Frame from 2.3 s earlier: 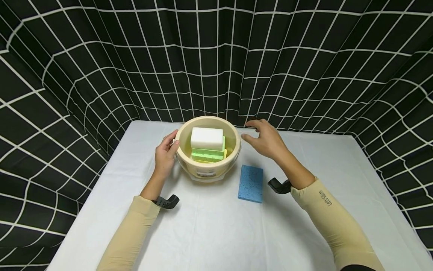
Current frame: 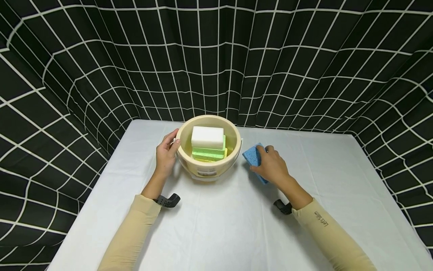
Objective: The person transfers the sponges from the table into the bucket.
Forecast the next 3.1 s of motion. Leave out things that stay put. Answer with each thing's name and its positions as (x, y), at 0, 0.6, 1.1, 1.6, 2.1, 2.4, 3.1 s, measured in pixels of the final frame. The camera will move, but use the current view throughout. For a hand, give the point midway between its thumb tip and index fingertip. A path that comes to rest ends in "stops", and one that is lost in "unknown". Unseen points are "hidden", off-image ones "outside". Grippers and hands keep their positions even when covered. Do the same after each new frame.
blue sponge: (258, 162) (261, 138) (254, 126) (232, 117) (209, 123) (203, 129) (204, 132)
right hand: (259, 156) (263, 140) (255, 129) (232, 121) (211, 127) (204, 133) (204, 135)

